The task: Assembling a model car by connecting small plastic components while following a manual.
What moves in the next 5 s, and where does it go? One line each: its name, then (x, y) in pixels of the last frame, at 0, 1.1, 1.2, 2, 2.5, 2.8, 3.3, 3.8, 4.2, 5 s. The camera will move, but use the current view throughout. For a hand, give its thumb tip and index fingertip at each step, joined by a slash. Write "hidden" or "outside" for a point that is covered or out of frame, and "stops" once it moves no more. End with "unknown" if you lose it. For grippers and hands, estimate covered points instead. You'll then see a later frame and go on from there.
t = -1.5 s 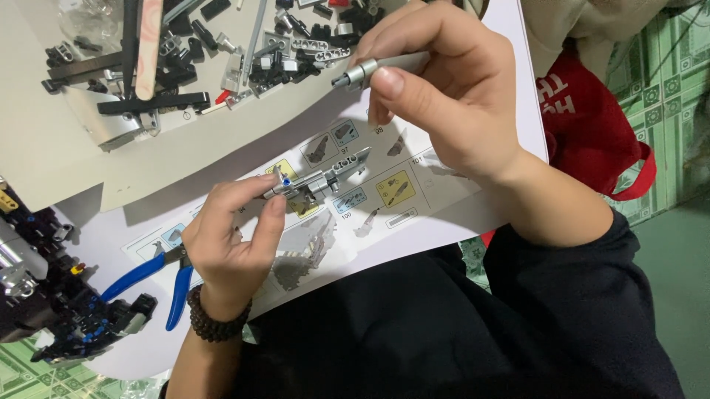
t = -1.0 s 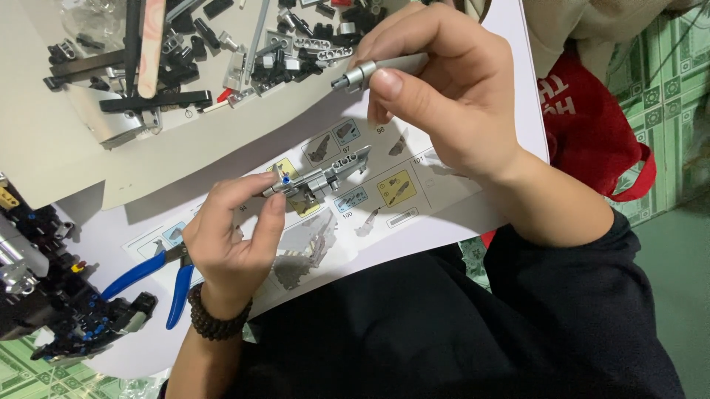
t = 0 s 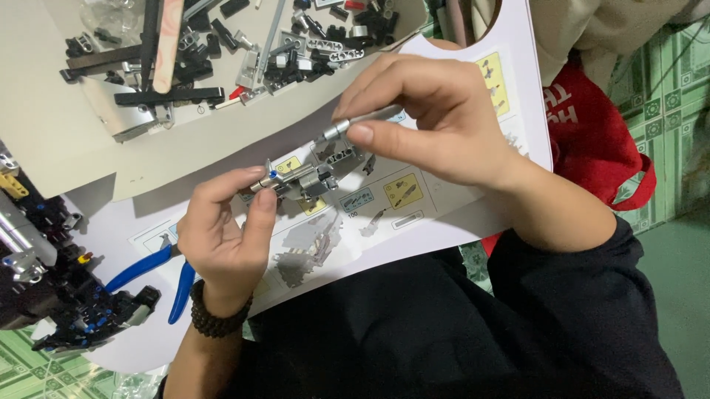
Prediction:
silver brick sub-assembly with blue pin: (305, 177) (300, 179) (301, 179) (298, 177) (294, 186) (295, 201) (300, 196) (317, 161) outside outside
silver blade piece with cylindrical connector: (355, 122) (337, 143) (337, 143) (335, 144) (329, 149) (322, 159) (323, 147) (349, 105) hidden hidden
left hand: (265, 191)/(249, 171) (264, 188)/(244, 172) (264, 188)/(244, 172) (267, 187)/(247, 171) (187, 167)/(179, 144) (205, 48)/(208, 25) (251, 70)/(234, 57) (224, 64)/(223, 49) (238, 77)/(229, 62) (232, 71)/(229, 57)
right hand: (357, 140)/(351, 127) (339, 154)/(333, 147) (340, 158)/(333, 148) (335, 158)/(325, 148) (331, 165)/(320, 153) (326, 174)/(314, 161) (327, 161)/(315, 147) (353, 124)/(341, 97) outside outside

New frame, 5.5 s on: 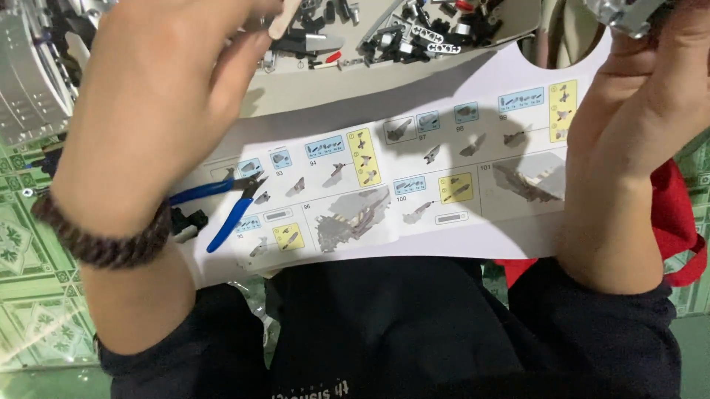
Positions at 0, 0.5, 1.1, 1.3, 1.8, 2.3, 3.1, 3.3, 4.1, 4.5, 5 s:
silver brick sub-assembly with blue pin: (621, 14) (563, 22) (485, 59) (458, 71) (457, 87) (460, 94) (462, 108) (458, 117) (461, 134) (462, 133) (461, 121)
silver blade piece with cylindrical connector: hidden outside (558, 16) (533, 35) (522, 49) (521, 61) (520, 70) (506, 91) (506, 122) (502, 121) (509, 95)
wide black nail file: hidden hidden hidden hidden hidden outside (359, 1) (359, 1) (359, 1) (359, 1) outside
pink patterned nail file: (284, 17) (284, 17) (284, 17) (284, 17) (284, 17) (284, 17) (284, 17) (284, 17) (284, 17) (284, 17) (360, 13)
left hand: (257, 36)/(262, 11) (284, 160)/(290, 116) (400, 241)/(391, 178) (376, 231)/(380, 180) outside outside outside outside (408, 69)/(411, 71) (286, 23)/(297, 17) (283, 59)/(304, 28)
right hand: (697, 16)/outside (649, 12)/outside (558, 38)/(574, 15) (528, 51)/(541, 21) (511, 69)/(522, 43) (508, 82)/(513, 55) (509, 91)/(511, 68) (500, 109)/(501, 88) (511, 135)/(510, 118) (512, 135)/(510, 118) (511, 111)/(515, 94)

